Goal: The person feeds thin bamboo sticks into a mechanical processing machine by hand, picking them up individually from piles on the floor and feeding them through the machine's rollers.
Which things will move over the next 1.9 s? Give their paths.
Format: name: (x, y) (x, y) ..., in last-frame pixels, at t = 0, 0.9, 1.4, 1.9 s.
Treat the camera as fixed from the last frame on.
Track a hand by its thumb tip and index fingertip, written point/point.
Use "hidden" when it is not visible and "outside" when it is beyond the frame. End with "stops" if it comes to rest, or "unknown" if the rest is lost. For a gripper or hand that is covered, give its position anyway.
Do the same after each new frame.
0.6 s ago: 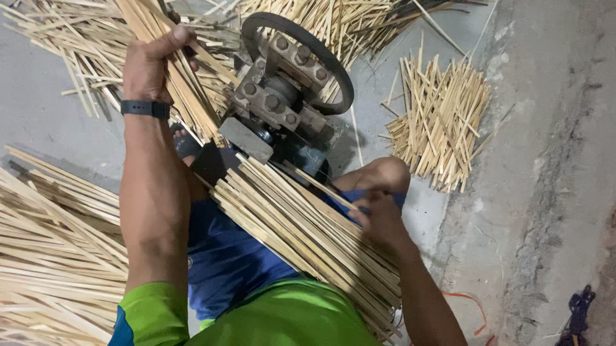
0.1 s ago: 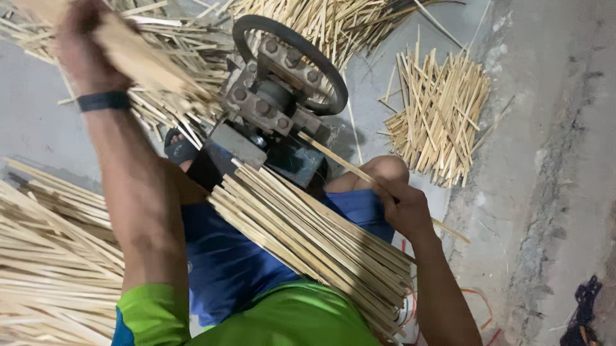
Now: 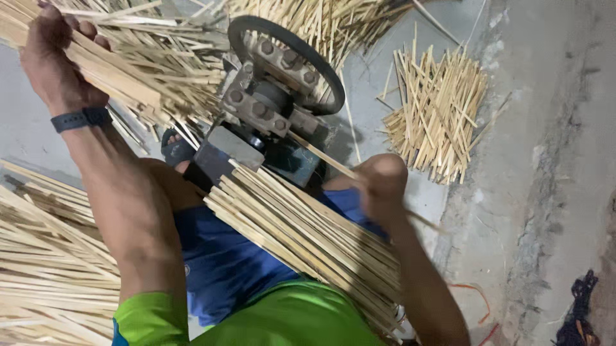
bundle of flat bamboo strips: (96, 63) (153, 67) (155, 66) (163, 62)
thin bamboo stick: (367, 183) (358, 176) (354, 175) hidden
left hand: (53, 17)/(67, 19) (155, 38)/(156, 35) (161, 31)/(159, 30) (161, 32)/(159, 24)
right hand: (368, 182)/(364, 175) (357, 180)/(355, 173) (329, 161)/(331, 157) (340, 214)/(342, 213)

